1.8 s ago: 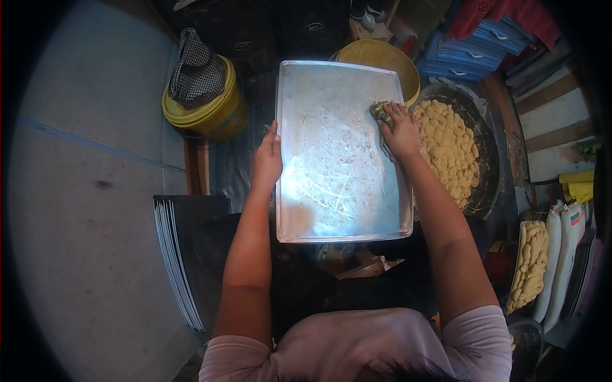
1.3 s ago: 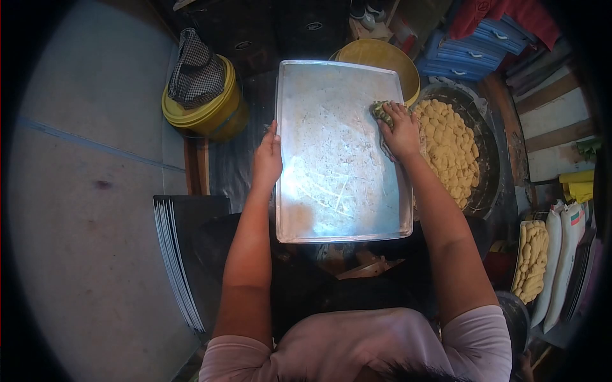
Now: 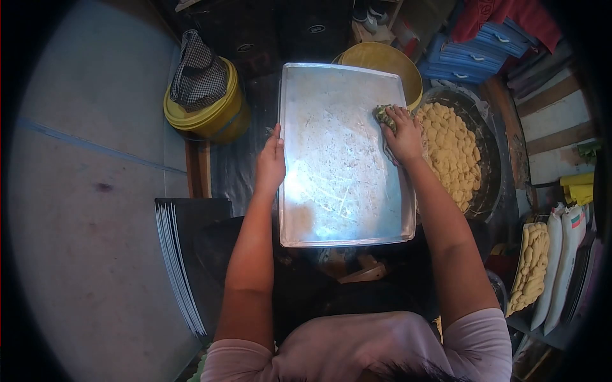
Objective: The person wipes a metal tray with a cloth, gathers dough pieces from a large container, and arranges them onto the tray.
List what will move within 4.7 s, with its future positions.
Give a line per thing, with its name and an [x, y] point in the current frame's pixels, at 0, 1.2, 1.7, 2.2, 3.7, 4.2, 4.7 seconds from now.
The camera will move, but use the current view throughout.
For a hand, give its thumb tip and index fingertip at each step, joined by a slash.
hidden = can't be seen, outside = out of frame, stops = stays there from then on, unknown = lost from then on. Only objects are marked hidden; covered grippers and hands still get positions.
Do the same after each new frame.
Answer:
metal baking tray: [346, 156] [346, 152] [346, 152] [346, 152] [341, 147] [335, 144] [336, 143]
green patterned cloth: hidden hidden hidden hidden [310, 103] [304, 121] [305, 107]

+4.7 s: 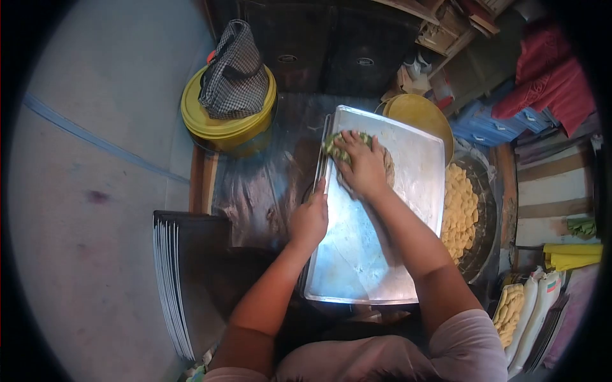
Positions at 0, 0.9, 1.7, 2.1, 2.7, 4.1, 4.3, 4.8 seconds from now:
metal baking tray: [379, 206] [381, 208] [381, 206] [379, 207] [381, 210] [383, 215] stops
green patterned cloth: [354, 158] [398, 148] [379, 157] [365, 184] [367, 155] [372, 177] [352, 285] [374, 225]
right hand: [338, 155]/[339, 134] [381, 144]/[385, 128] [370, 155]/[373, 139] [354, 193]/[349, 169] [363, 154]/[365, 132] [358, 185]/[361, 163] [345, 293]/[331, 274] [359, 234]/[357, 213]

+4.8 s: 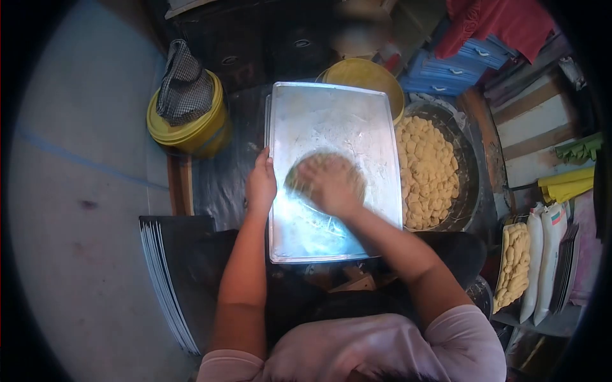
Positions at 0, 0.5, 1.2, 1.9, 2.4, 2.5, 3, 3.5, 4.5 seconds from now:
green patterned cloth: [325, 180] [370, 146] [360, 129] [370, 103] [330, 99] [362, 100] [289, 123] [328, 108] [329, 186]
right hand: [312, 191]/[305, 172] [349, 155]/[349, 136] [336, 127]/[345, 108] [349, 96]/[368, 86] [316, 98]/[325, 88] [342, 95]/[354, 88] [279, 138]/[278, 116] [312, 116]/[315, 97] [331, 207]/[318, 189]

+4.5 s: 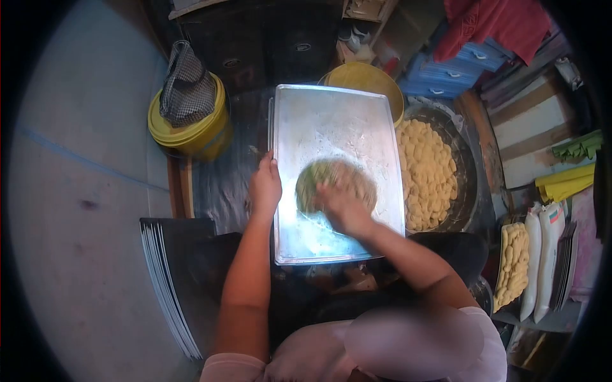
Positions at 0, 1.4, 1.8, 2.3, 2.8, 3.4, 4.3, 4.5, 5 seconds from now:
metal baking tray: [338, 173] [340, 175] [340, 178] [340, 173] [340, 181] [131, 327] [157, 344] [156, 328] [167, 305]
green patterned cloth: [333, 187] [413, 107] [402, 130] [408, 165] [427, 157] [287, 378] [192, 331] outside [213, 343]
left hand: [273, 158]/[271, 148] [274, 158]/[273, 150] [275, 159]/[271, 150] [277, 169]/[269, 162] [253, 191]/[253, 185] [179, 281]/[190, 276] [197, 289]/[217, 284] [220, 281]/[244, 279] [241, 266]/[266, 270]
right hand: [334, 208]/[322, 191] [415, 120]/[419, 106] [407, 141]/[405, 134] [415, 162]/[403, 161] [435, 160]/[423, 158] [293, 373]/[265, 367] [200, 359]/[161, 320] outside [237, 357]/[205, 363]

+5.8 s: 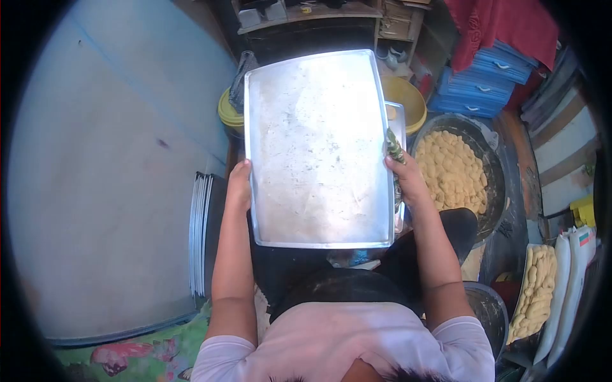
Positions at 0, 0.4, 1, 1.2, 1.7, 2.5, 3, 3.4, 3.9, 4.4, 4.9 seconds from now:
metal baking tray: [319, 153] [355, 151] [354, 161] [353, 161] [354, 161] [354, 162] [355, 163] [354, 158] [355, 157] [358, 131] [358, 131]
green patterned cloth: [394, 151] [413, 153] [408, 164] [408, 165] [408, 165] [408, 166] [407, 166] [409, 167] [409, 166] [417, 164] [268, 228]
left hand: [245, 157]/[256, 159] [296, 140]/[298, 143] [307, 151]/[297, 140] [343, 198]/[345, 173] [330, 185]/[322, 161] [383, 222]/[386, 197] [319, 143]/[304, 126] [386, 190]/[394, 169] [398, 158]/[402, 139] [240, 164]/[227, 158] [202, 214]/[192, 208]
right hand: [387, 155]/[380, 147] [407, 156]/[407, 151] [404, 172]/[416, 162] [404, 172]/[415, 164] [404, 173]/[413, 163] [403, 172]/[411, 164] [403, 173]/[411, 164] [404, 172]/[411, 165] [405, 171]/[409, 164] [415, 166]/[421, 157] [287, 262]/[262, 242]

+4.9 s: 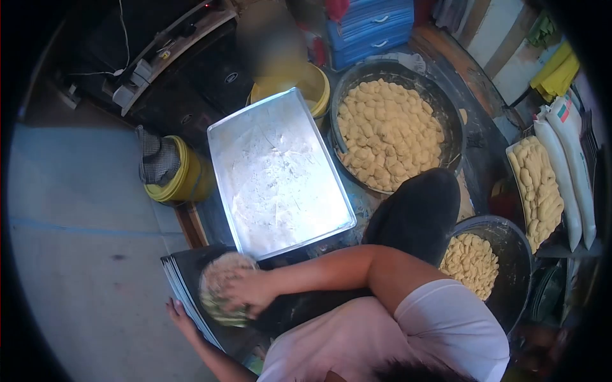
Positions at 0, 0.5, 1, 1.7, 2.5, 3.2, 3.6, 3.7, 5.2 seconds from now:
green patterned cloth: [229, 288] [243, 279] stops
handful of dough pieces: hidden hidden hidden hidden [380, 126] [383, 128] [383, 132] [384, 136] [263, 166]
left hand: [180, 299]/[173, 296] [283, 179]/[325, 181] [384, 111]/[376, 114] [369, 107]/[351, 96] [376, 135]/[365, 134] [377, 148]/[377, 139] [382, 143]/[370, 125] [382, 149]/[371, 130] [255, 176]/[244, 146]
right hand: [262, 308]/[231, 303] [260, 271]/[226, 243] [423, 139]/[434, 123] [369, 103]/[383, 85] [389, 116]/[386, 110] [395, 136]/[390, 131] [385, 132]/[393, 124] [387, 148]/[390, 131] [277, 162]/[259, 132]

